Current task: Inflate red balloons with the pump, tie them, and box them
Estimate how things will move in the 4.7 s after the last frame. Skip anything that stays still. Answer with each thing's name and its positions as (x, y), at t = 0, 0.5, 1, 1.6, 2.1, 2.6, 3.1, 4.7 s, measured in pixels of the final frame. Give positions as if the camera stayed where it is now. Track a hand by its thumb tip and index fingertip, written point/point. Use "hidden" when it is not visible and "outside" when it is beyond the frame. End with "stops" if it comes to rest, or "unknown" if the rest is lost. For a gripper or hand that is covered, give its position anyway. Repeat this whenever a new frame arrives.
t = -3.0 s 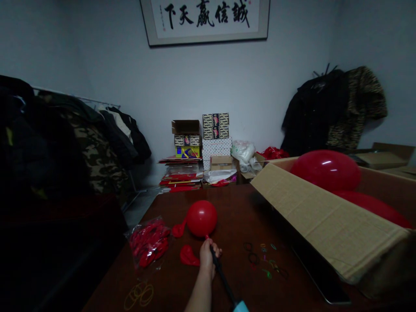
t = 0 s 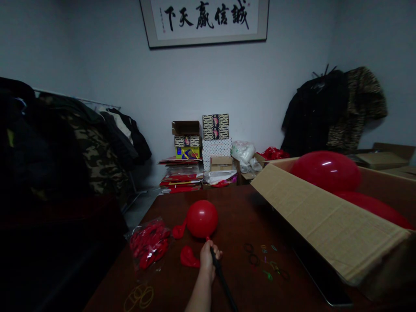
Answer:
blue and black hand pump: (230, 298) (235, 306) (226, 284) (234, 304) outside outside (227, 286) (235, 288)

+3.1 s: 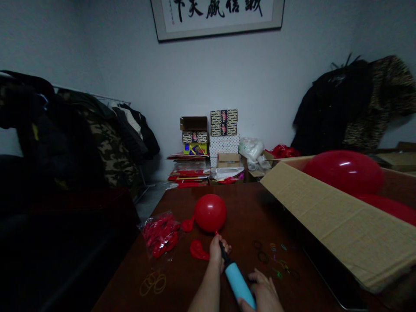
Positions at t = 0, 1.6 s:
blue and black hand pump: (236, 279) (245, 281)
right hand: (242, 299)/(247, 296) (256, 304)/(257, 291)

